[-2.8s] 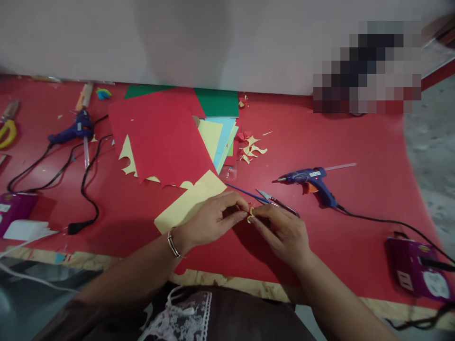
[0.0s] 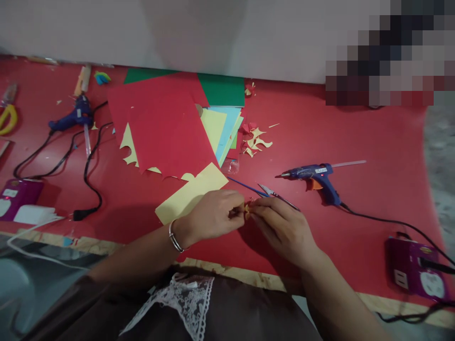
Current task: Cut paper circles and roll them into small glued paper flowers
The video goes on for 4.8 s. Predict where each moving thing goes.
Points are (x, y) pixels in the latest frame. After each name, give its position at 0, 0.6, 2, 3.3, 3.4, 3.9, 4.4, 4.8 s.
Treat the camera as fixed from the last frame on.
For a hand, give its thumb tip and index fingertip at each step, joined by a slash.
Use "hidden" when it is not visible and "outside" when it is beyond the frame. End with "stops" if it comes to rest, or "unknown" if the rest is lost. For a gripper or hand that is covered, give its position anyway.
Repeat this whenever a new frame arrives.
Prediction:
small yellow and red paper flower: (247, 210) (244, 193) (246, 192) (246, 192) (246, 192) (243, 185) (234, 181) (241, 188)
blue hot glue gun: (317, 175) (316, 176) (290, 179) (289, 180) (289, 180) (304, 176) (316, 173) (319, 174)
left hand: (236, 211)/(235, 216) (237, 195)/(236, 200) (242, 196)/(241, 203) (242, 196)/(241, 204) (241, 196)/(241, 204) (238, 188)/(237, 195) (231, 186)/(228, 187) (236, 192)/(235, 195)
right hand: (259, 215)/(249, 212) (313, 186)/(322, 181) (292, 195)/(305, 199) (295, 194)/(306, 204) (296, 194)/(306, 205) unknown

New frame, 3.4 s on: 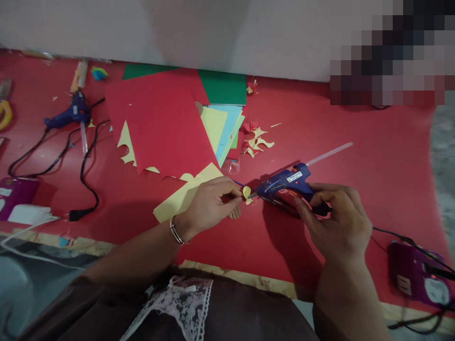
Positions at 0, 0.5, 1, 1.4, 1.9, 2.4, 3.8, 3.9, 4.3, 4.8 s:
small yellow and red paper flower: (247, 194) (244, 187) (235, 182) (242, 190) (246, 193) (251, 199) (250, 203) (250, 203) (250, 202) (254, 203)
blue hot glue gun: (292, 182) (308, 178) (320, 174) stops
left hand: (242, 198)/(241, 206) (239, 190)/(238, 197) (232, 188)/(229, 189) (237, 194)/(236, 197) (240, 196)/(239, 200) (244, 200)/(244, 205) (240, 204)/(241, 207) (241, 206)/(242, 208) (241, 202)/(242, 207) (246, 205)/(246, 208)

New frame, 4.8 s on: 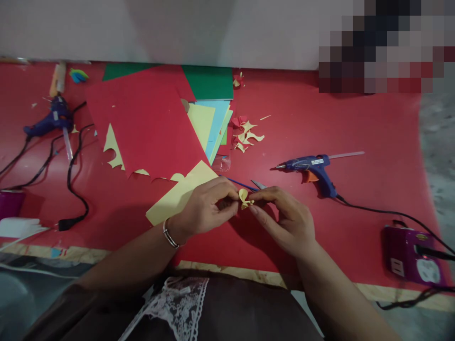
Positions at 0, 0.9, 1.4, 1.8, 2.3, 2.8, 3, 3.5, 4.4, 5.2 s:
small yellow and red paper flower: (245, 199) (243, 201) (243, 190) (245, 191) (246, 161) (263, 100) (268, 82) stops
pile of yellow and red paper scraps: (246, 134) (246, 134) (246, 134) (246, 134) (246, 134) (246, 134) (248, 136) (270, 102) stops
left hand: (237, 201)/(237, 205) (236, 202)/(235, 209) (237, 194)/(238, 197) (240, 197)/(243, 199) (238, 161)/(239, 163) unknown
right hand: (252, 206)/(250, 201) (252, 206)/(248, 205) (254, 200)/(253, 199) (255, 198)/(252, 200) (257, 198)/(255, 201) (259, 198)/(255, 202) (258, 200)/(254, 203) (257, 196)/(253, 200) (265, 193)/(265, 195) (264, 192)/(264, 193)

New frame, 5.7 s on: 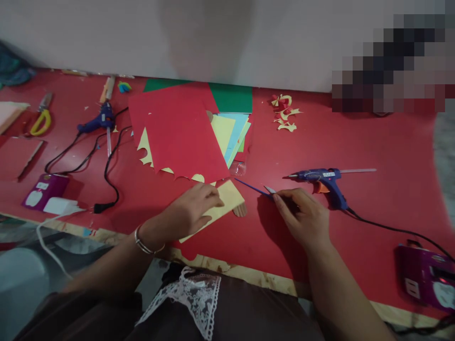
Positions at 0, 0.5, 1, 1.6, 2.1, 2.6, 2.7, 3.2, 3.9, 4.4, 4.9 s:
long yellow paper strip: (212, 210) (188, 210) (188, 210) (188, 210) (188, 210) (188, 210) (188, 210) (188, 210) (188, 210) (177, 212) (174, 206)
red paper sheet with scalloped edge: (177, 131) (177, 131) (177, 131) (177, 131) (178, 131) (175, 118) (173, 113) (153, 59) (192, 131) stops
yellow paper sheet with circle cutouts: (145, 146) (145, 146) (145, 146) (145, 146) (145, 147) (171, 147) (174, 138) (168, 93) (157, 145) stops
wide yellow paper rectangle: (223, 131) (223, 131) (223, 131) (223, 131) (223, 131) (222, 126) (217, 122) (224, 124) (233, 125) stops
left hand: (211, 213)/(222, 207) (190, 229)/(201, 229) (199, 243)/(196, 251) (232, 190)/(238, 180) (219, 194)/(226, 183) (198, 151)/(181, 165) (186, 137)/(169, 155) (185, 108)/(186, 123) (244, 207)/(250, 194) (201, 219)/(213, 207) (200, 212)/(206, 206)
right hand: (276, 197)/(277, 199) (277, 198)/(277, 199) (279, 198)/(278, 198) (276, 199)/(276, 199) (276, 199)/(275, 199) (277, 198)/(276, 199) (277, 198)/(276, 199) (280, 197)/(279, 198) (323, 190)/(322, 189) unknown

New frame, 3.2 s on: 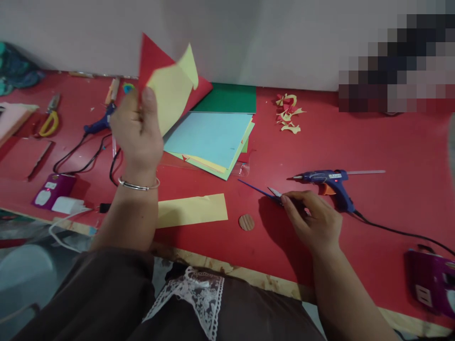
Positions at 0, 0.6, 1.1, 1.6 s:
long yellow paper strip: (192, 210) (192, 210) (180, 212) (177, 206)
red paper sheet with scalloped edge: (156, 60) (195, 131) stops
yellow paper sheet with circle cutouts: (171, 93) (160, 145) stops
left hand: (188, 108)/(190, 124) (247, 208)/(254, 195) (204, 219)/(216, 208) (203, 212)/(209, 206)
right hand: (284, 199)/(283, 199) (329, 191)/(328, 190) unknown

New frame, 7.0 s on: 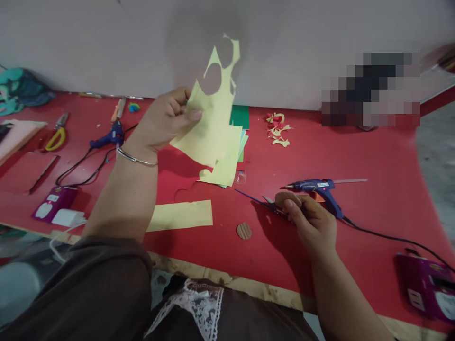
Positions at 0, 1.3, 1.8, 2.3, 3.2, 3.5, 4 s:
yellow paper sheet with circle cutouts: (209, 118) (254, 165) (244, 165) (246, 171) (250, 178) (246, 182) (237, 169)
round cardboard disc: (287, 200) (286, 202) (284, 203) (280, 203) (262, 207) (259, 208) (252, 192)
left hand: (209, 113)/(203, 106) (234, 126)/(252, 138) (251, 180)/(233, 202) (257, 188)/(238, 203) (259, 193)/(254, 202) (264, 207)/(253, 213) (250, 191)/(249, 194)
right hand: (287, 202)/(282, 201) (289, 201)/(289, 215) (287, 204)/(287, 217) (283, 205)/(278, 208) (266, 209)/(265, 197) (265, 209)/(263, 198) (308, 199)/(307, 197)

